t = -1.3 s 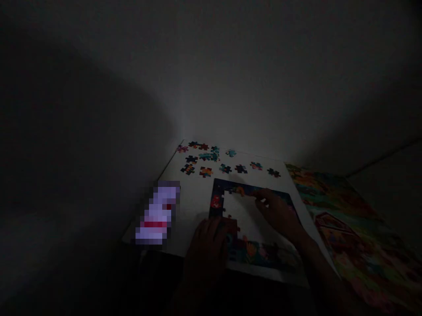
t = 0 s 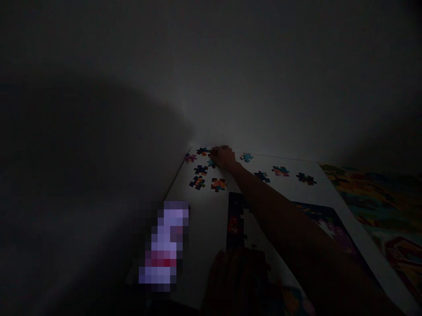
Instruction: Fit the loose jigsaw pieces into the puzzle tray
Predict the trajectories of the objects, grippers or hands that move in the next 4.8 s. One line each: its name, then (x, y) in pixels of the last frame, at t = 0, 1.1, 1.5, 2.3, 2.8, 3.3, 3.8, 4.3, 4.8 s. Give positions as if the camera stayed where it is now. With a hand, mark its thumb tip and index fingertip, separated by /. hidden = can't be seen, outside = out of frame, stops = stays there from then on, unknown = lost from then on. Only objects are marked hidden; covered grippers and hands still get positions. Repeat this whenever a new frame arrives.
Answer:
reddish-brown jigsaw piece: (214, 153) (259, 234) (256, 234) stops
left hand: (248, 281)/(250, 261) (250, 283)/(255, 265) (250, 282)/(254, 266) (251, 284)/(254, 266) (245, 297)/(256, 282) (215, 285)/(233, 275) (229, 276)/(242, 267) (246, 264)/(253, 246) (245, 265)/(254, 248)
right hand: (210, 155)/(213, 150) (259, 239)/(261, 233) (258, 237)/(258, 232) (272, 209)/(273, 213) (267, 209)/(268, 212) (268, 210)/(268, 213) stops

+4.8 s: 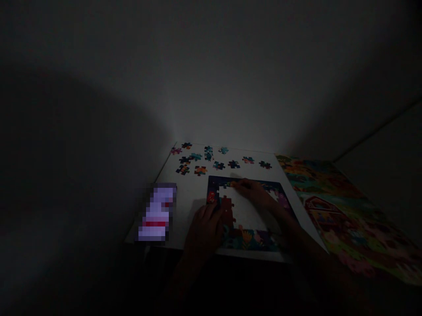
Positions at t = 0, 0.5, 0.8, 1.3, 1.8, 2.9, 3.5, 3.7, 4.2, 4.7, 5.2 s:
dark green jigsaw piece: (265, 165) (265, 165) (265, 165) (265, 165) (265, 165) (265, 165) (264, 165) (257, 165) (227, 189) stops
right hand: (235, 185)/(235, 188) (243, 188)/(241, 190) (227, 182)/(225, 184) (200, 170)/(198, 170) (207, 177)/(203, 177) (281, 198)/(275, 196) (263, 167)/(269, 166) (254, 167)/(257, 165) (227, 189)/(225, 183) (227, 191)/(221, 185) (225, 193)/(220, 188)

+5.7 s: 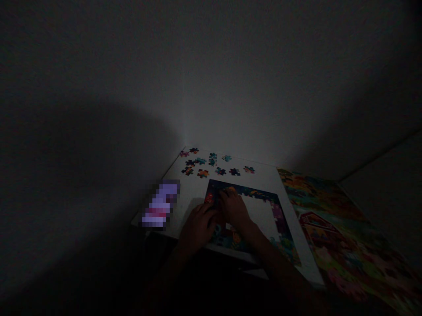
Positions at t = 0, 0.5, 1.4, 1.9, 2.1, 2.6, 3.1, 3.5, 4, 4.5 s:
left hand: (212, 217)/(218, 213) (212, 218)/(218, 213) (225, 199)/(227, 191) (225, 201)/(224, 190) (223, 200)/(223, 190) (214, 218)/(218, 206) (212, 221)/(217, 209) stops
right hand: (221, 200)/(218, 194) (220, 207)/(216, 198) (267, 238)/(268, 230) (268, 237)/(267, 231) (267, 237)/(266, 231) (265, 237)/(266, 230) (267, 231)/(264, 225) (242, 193)/(239, 190) (256, 224)/(253, 215) (260, 242)/(256, 233)

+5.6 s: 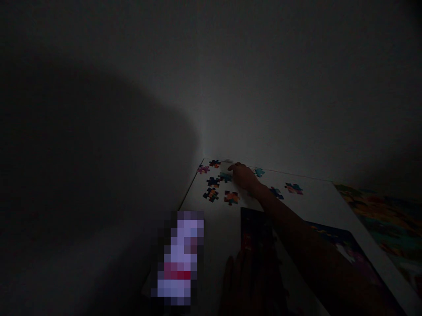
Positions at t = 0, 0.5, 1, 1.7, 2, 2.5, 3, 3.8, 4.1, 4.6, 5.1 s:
navy and orange jigsaw piece: (215, 163) (216, 164) (223, 163) (305, 284) (308, 288) (307, 291) (305, 292) (325, 254) (317, 203) (310, 197) (321, 200)
right hand: (235, 174)/(228, 170) (222, 167)/(221, 164) (224, 166)/(226, 164) (310, 298)/(297, 279) (312, 298)/(299, 280) (311, 298)/(298, 278) (313, 293)/(300, 273) (331, 252)/(316, 235) (322, 201)/(315, 193) (316, 198)/(311, 190) (273, 197)/(271, 185)

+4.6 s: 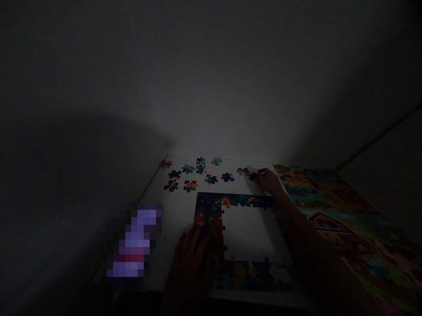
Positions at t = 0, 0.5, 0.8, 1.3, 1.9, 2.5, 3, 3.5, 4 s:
dark blue jigsaw piece: (227, 176) (228, 177) (231, 180) (235, 245) (237, 223) (233, 194) (230, 178) stops
orange jigsaw piece: (191, 185) (191, 185) (191, 185) (191, 185) (191, 185) (191, 185) (190, 187) (234, 236) (235, 249)
right hand: (259, 177)/(257, 172) (227, 181)/(226, 172) (232, 184)/(230, 178) (236, 251)/(233, 238) (242, 224)/(240, 212) (213, 177)/(212, 173) (189, 193)/(194, 184) (231, 231)/(225, 220) (231, 248)/(230, 243)

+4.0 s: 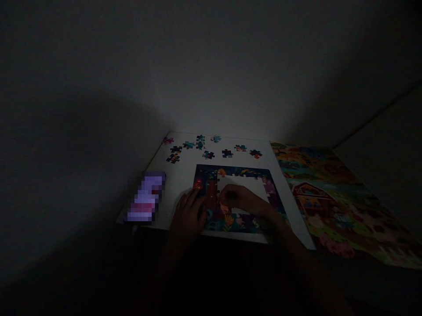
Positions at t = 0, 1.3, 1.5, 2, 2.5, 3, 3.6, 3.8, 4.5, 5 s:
dark navy patterned jigsaw piece: (176, 149) (176, 149) (176, 149) (176, 149) (176, 149) (176, 149) (176, 149) (176, 149) (176, 149) (222, 181)
left hand: (203, 207)/(205, 198) (204, 208)/(208, 198) (205, 209)/(209, 199) (205, 209)/(209, 196) (206, 209)/(210, 197) (213, 223)/(220, 209) (216, 225)/(221, 211) (216, 225)/(220, 209) (214, 223)/(220, 205) (217, 225)/(219, 209)
right hand: (222, 203)/(221, 200) (255, 218)/(250, 212) (248, 219)/(243, 213) (243, 220)/(239, 212) (235, 224)/(233, 207) (240, 210)/(237, 196) (238, 192)/(236, 186) (240, 192)/(237, 187) (174, 156)/(180, 150) (224, 180)/(224, 177)

